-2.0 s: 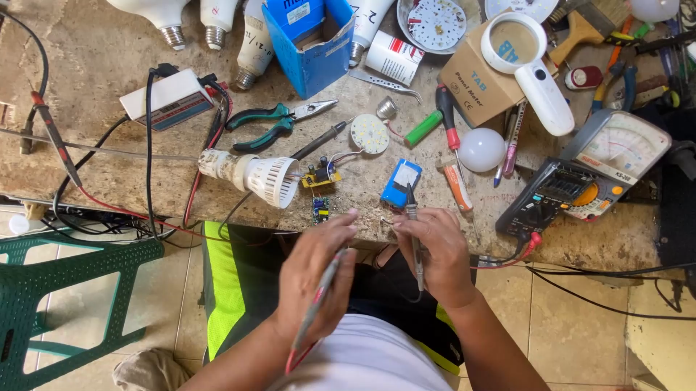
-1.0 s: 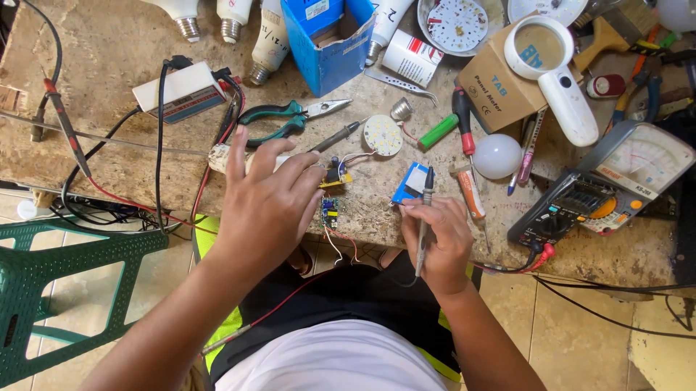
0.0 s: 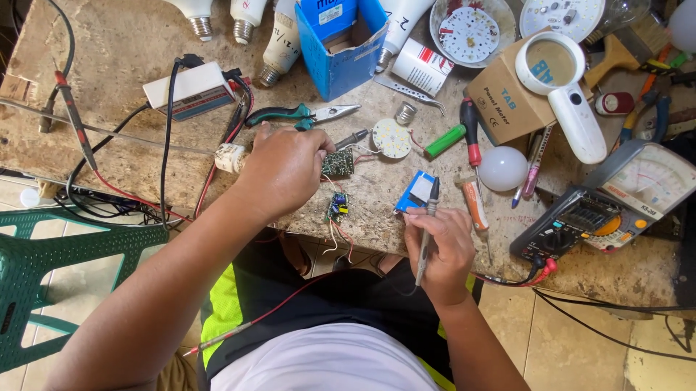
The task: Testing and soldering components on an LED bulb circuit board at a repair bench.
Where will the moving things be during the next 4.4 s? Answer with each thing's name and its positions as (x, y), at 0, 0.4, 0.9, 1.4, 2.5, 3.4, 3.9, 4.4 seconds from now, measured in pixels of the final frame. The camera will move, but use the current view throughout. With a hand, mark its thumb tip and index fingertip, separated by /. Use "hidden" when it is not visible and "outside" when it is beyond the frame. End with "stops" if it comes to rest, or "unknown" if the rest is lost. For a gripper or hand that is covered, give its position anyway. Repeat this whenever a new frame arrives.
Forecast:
grey multimeter probe with black lead: (427, 230) (427, 230) (427, 230) (426, 230) (408, 221) (397, 208) (400, 186) (381, 187)
blue battery pack: (416, 192) (416, 192) (416, 193) (416, 193) (416, 189) (416, 183) (374, 178) (369, 176)
left hand: (319, 152)/(324, 156) (319, 151)/(326, 155) (320, 153)/(327, 156) (327, 184)/(331, 175) (331, 195)/(336, 160) (339, 193)/(340, 152) (335, 191)/(333, 150) (332, 195)/(328, 152)
right hand: (410, 216)/(408, 220) (409, 216)/(407, 219) (410, 217)/(406, 220) (408, 215)/(407, 219) (390, 207)/(391, 212) (385, 197)/(381, 197) (378, 169)/(383, 177) (368, 183)/(365, 184)

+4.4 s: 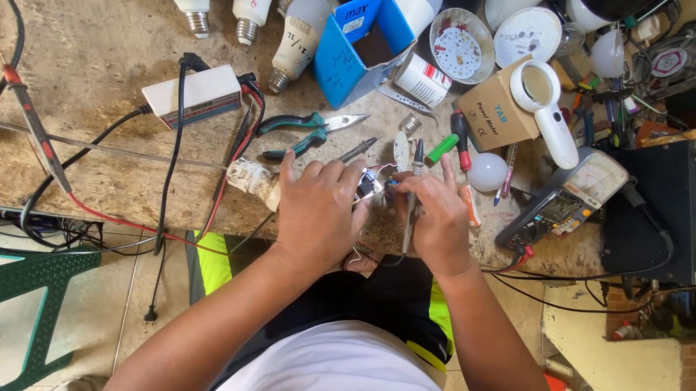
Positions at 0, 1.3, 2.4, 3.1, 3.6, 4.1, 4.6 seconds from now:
grey multimeter probe with black lead: (413, 195) (440, 212) hidden hidden hidden (455, 187) (455, 187)
blue battery pack: (394, 185) (407, 191) (393, 191) (391, 191) hidden hidden hidden
right hand: (396, 192)/(401, 194) (455, 200)/(444, 186) (393, 181)/(390, 180) (386, 179)/(381, 187) (389, 187)/(389, 186) (386, 190)/(388, 185) (383, 189)/(383, 185)

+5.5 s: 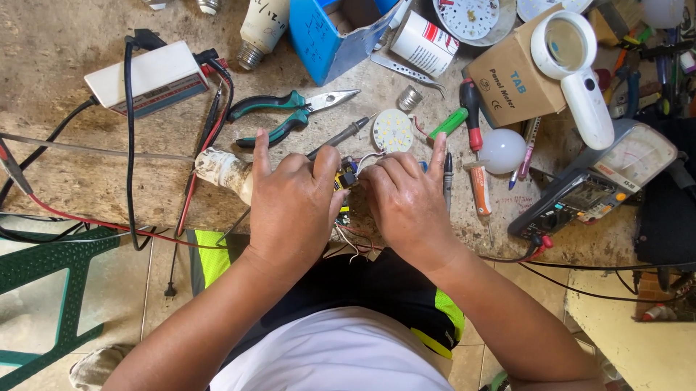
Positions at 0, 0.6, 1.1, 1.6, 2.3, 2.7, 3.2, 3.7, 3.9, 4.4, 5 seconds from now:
blue battery pack: hidden hidden hidden hidden hidden hidden hidden hidden (390, 179) (404, 178) (404, 178)
right hand: (364, 179)/(367, 176) (363, 180)/(364, 176) (362, 183)/(362, 176) (365, 185)/(364, 178) (364, 186)/(365, 179) (362, 185)/(364, 178) (363, 186)/(363, 178) (368, 185)/(372, 174) (374, 204)/(388, 165) (343, 264)/(353, 226) (440, 218)/(454, 200)

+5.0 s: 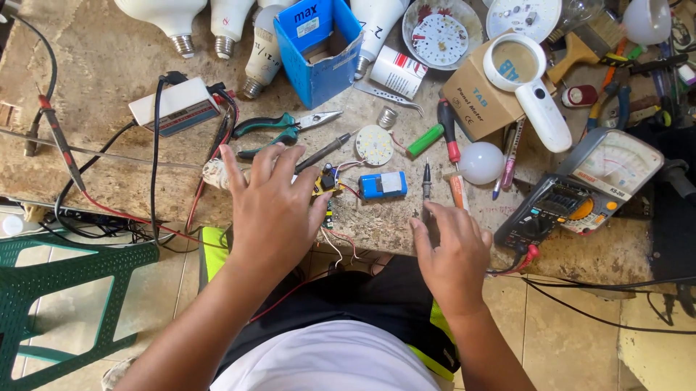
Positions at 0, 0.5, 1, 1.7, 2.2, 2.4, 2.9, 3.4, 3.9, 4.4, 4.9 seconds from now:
grey multimeter probe with black lead: (426, 202) (453, 202) (452, 220) (453, 220) (451, 221) (453, 223) (450, 218) (447, 219) (444, 221) (450, 222) (470, 235)
black power plug with cord: (173, 77) (173, 77) (173, 77) (173, 77) (173, 77) (147, 92) (59, 143) outside (99, 242) (115, 234) (115, 231)
left hand: (323, 196)/(314, 176) (132, 292)/(115, 289) (47, 257)/(31, 249) outside (68, 147)/(66, 139) (150, 67)/(129, 111) outside/(29, 191) outside (80, 258)/(88, 258) (106, 243)/(111, 243) (107, 240)/(112, 242)
right hand: (414, 222)/(426, 205) (450, 222)/(436, 210) (438, 222)/(438, 216) (442, 223)/(446, 213) (441, 225)/(445, 215) (441, 227)/(445, 216) (437, 223)/(441, 215) (436, 223)/(440, 216) (433, 225)/(436, 217) (440, 227)/(441, 216) (459, 232)/(461, 213)

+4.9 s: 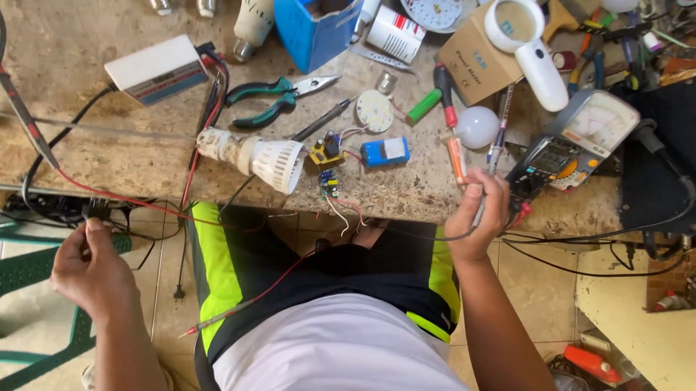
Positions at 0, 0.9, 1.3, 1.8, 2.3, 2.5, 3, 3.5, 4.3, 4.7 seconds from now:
grey multimeter probe with red lead: (215, 319) (215, 319) (220, 326) (171, 250) (324, 133) stops
grey multimeter probe with black lead: (486, 190) (488, 180) (458, 186) (422, 165) (399, 165) (397, 166) (397, 167) (392, 178) (382, 176) (382, 177)
left hand: (91, 223)/(97, 225) (108, 245)/(87, 246) (201, 347)/(201, 330) (216, 212)/(201, 201) (342, 138)/(335, 138) (343, 142)/(337, 134) (344, 144)/(339, 137) stops
right hand: (476, 188)/(475, 170) (475, 190)/(489, 170) (444, 187)/(437, 174) (408, 162)/(400, 156) (385, 161)/(383, 156) (382, 162)/(381, 157) (386, 163)/(383, 157) (375, 174)/(373, 166) (364, 173)/(367, 164) (365, 173)/(367, 166)

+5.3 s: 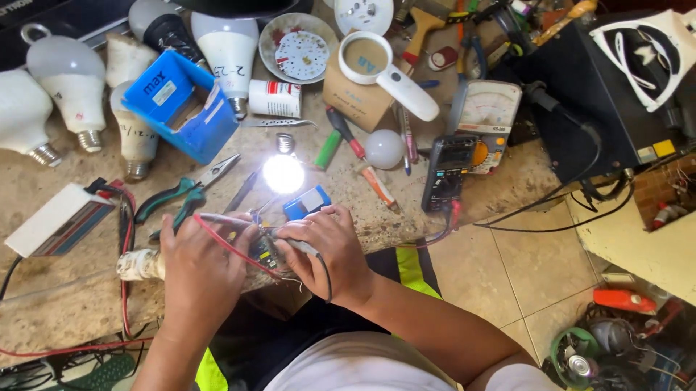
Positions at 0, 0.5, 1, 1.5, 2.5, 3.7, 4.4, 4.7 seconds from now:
grey multimeter probe with red lead: (226, 219) (229, 228) (232, 223) (234, 224) (243, 220) (220, 229) (288, 327) (258, 343)
grey multimeter probe with black lead: (294, 242) (282, 233) (290, 235) (288, 236) (287, 238) (302, 274) (284, 294) (298, 330)
left hand: (253, 232)/(250, 223) (252, 234)/(247, 234) (252, 234)/(243, 230) (253, 233)/(245, 230) (255, 233)/(245, 229) (246, 231)/(242, 230) (259, 298)/(268, 298) (262, 311)/(258, 282)
right hand: (282, 243)/(280, 236) (275, 236)/(276, 233) (273, 239)/(272, 235) (271, 241)/(269, 233) (274, 242)/(274, 237) (281, 266)/(278, 258) (280, 314)/(272, 295) (280, 315)/(261, 308)

